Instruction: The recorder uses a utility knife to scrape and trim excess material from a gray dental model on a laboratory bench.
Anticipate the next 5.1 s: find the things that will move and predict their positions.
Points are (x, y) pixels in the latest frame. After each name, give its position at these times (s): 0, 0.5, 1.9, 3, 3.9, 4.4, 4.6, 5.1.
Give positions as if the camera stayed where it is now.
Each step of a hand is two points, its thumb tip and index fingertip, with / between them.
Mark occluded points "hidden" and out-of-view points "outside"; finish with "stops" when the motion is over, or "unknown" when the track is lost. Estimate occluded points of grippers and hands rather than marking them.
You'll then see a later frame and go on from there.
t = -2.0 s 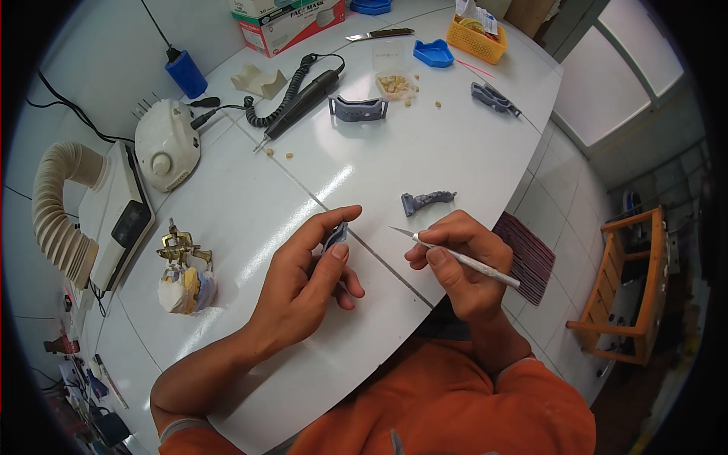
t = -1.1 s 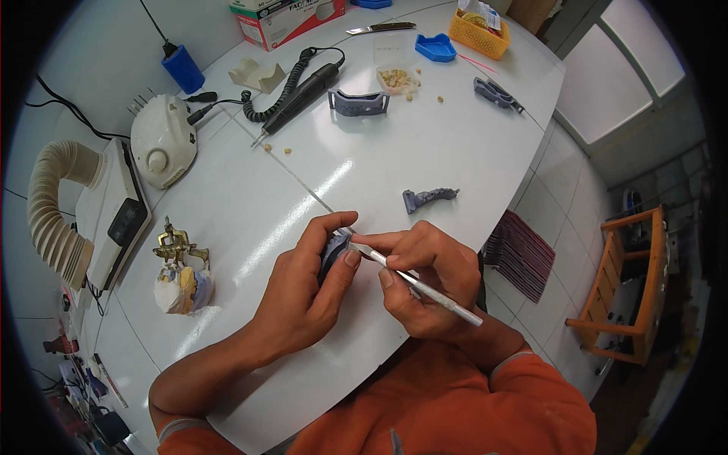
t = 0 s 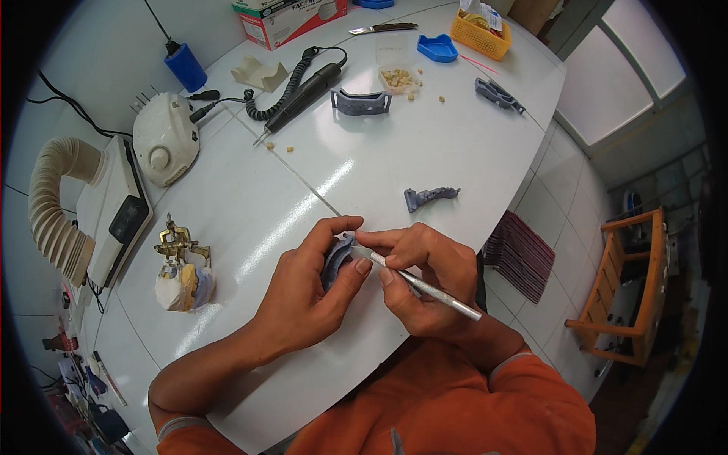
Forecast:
silver craft knife: (416, 282) (418, 285) (415, 293) (417, 289) (409, 293) stops
left hand: (363, 258)/(360, 232) (368, 265)/(349, 238) (368, 266)/(345, 257) (366, 267)/(347, 251) (362, 265)/(354, 241) (364, 264)/(352, 245) stops
right hand: (381, 272)/(393, 264) (387, 276)/(398, 268) (384, 279)/(395, 279) (385, 278)/(398, 275) (384, 280)/(391, 278) (381, 280)/(391, 275) (382, 280)/(392, 279) (380, 282)/(388, 281)

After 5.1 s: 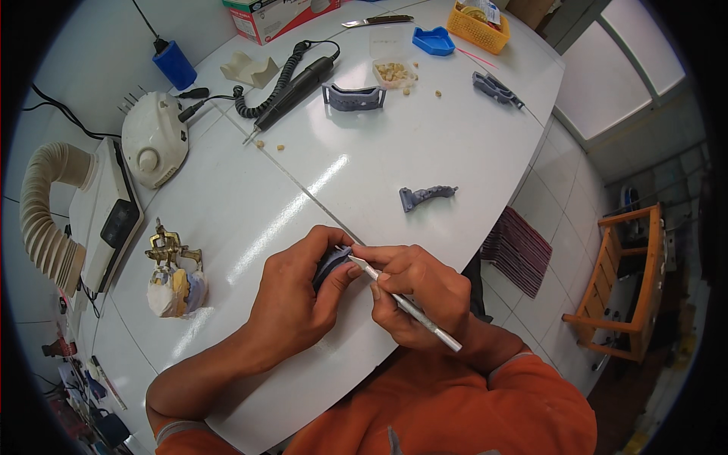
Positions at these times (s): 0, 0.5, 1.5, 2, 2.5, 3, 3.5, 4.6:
gray dental model: (330, 265) (330, 265) (329, 265) (327, 262) (343, 257) (352, 263) (357, 269) (351, 274)
silver craft knife: (402, 300) (402, 304) (405, 299) (422, 294) (460, 303) (403, 300) (414, 297) (405, 308)
left hand: (353, 266)/(345, 247) (352, 266)/(347, 248) (352, 267)/(348, 249) (364, 273)/(344, 231) (367, 286)/(361, 222) (351, 313)/(376, 224) (343, 308)/(377, 230) (348, 309)/(380, 234)
right hand: (376, 284)/(383, 283) (375, 283)/(386, 288) (375, 284)/(387, 279) (391, 283)/(404, 275) (420, 255)/(415, 244) (373, 274)/(368, 250) (382, 277)/(376, 261) (372, 288)/(366, 270)

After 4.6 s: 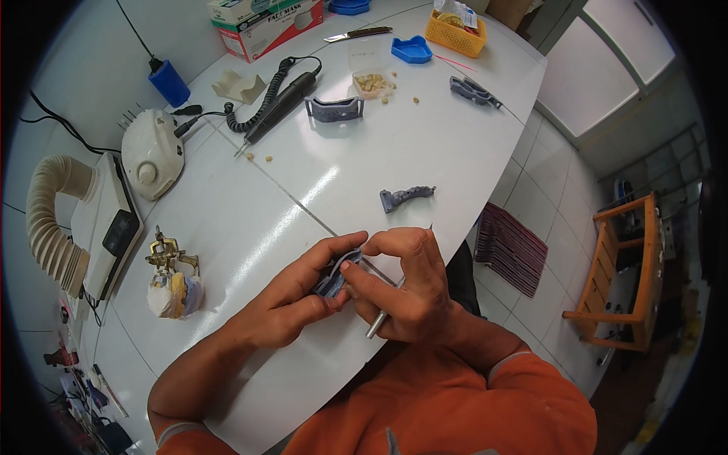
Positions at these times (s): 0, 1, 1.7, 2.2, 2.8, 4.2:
gray dental model: (337, 274) (346, 250) (347, 259) (348, 267) (348, 267) (338, 248)
silver craft knife: (390, 305) (418, 296) (418, 286) (405, 286) (404, 278) (505, 249)
left hand: (334, 307)/(363, 236) (340, 265)/(334, 229) (346, 277)/(343, 236) (354, 286)/(355, 248) (354, 285)/(351, 250) (331, 256)/(329, 225)
right hand: (357, 288)/(350, 269) (367, 268)/(377, 251) (382, 265)/(376, 253) (376, 269)/(382, 266) (380, 267)/(380, 259) (492, 220)/(481, 210)

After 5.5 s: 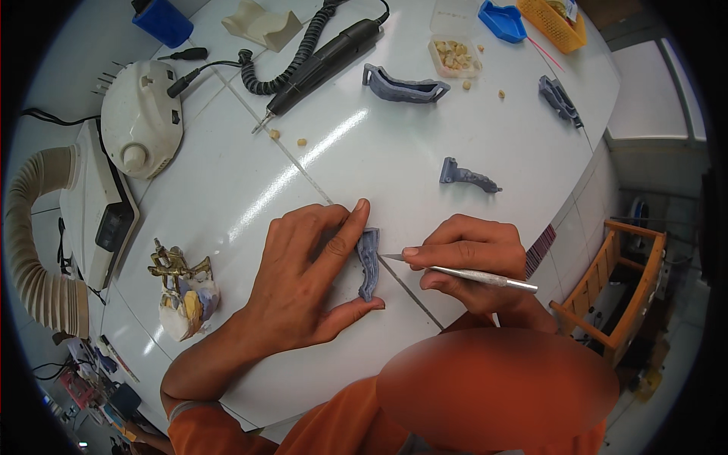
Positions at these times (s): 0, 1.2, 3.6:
gray dental model: (369, 263) hidden (373, 244)
silver craft knife: (464, 273) hidden (431, 112)

